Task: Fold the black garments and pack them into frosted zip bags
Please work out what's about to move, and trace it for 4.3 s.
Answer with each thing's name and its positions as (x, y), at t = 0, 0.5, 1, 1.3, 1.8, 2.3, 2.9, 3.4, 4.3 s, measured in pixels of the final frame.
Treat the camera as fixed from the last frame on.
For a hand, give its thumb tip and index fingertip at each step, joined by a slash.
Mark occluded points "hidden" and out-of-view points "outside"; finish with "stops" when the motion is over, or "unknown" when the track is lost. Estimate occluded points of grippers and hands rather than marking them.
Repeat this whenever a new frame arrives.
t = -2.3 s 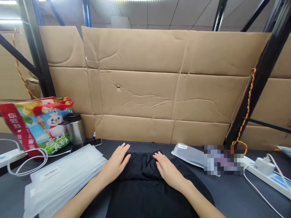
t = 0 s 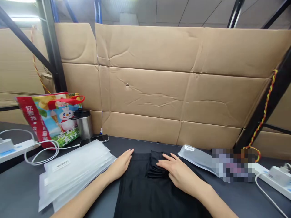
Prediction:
small folded black garment: (158, 165) (159, 165) (161, 165) (173, 152) (153, 178) (153, 180) (151, 181) (149, 183) (152, 177)
frosted zip bag with barcode label: (77, 159) (77, 159) (115, 159) (137, 158) (142, 156) (146, 153) stops
left hand: (131, 156)/(134, 150) (120, 156)/(123, 149) unknown
right hand: (171, 173)/(154, 164) (160, 174)/(154, 161) (163, 171)/(156, 159) (175, 156)/(171, 147) (166, 185)/(148, 175) (162, 193)/(149, 171) (157, 181)/(145, 167) (157, 186)/(143, 169) (157, 169)/(151, 161)

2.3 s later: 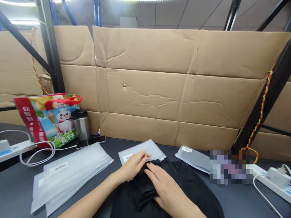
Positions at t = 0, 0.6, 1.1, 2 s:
right hand: (157, 195)/(145, 172) (152, 182)/(140, 168) (153, 188)/(139, 170) (153, 170)/(147, 162)

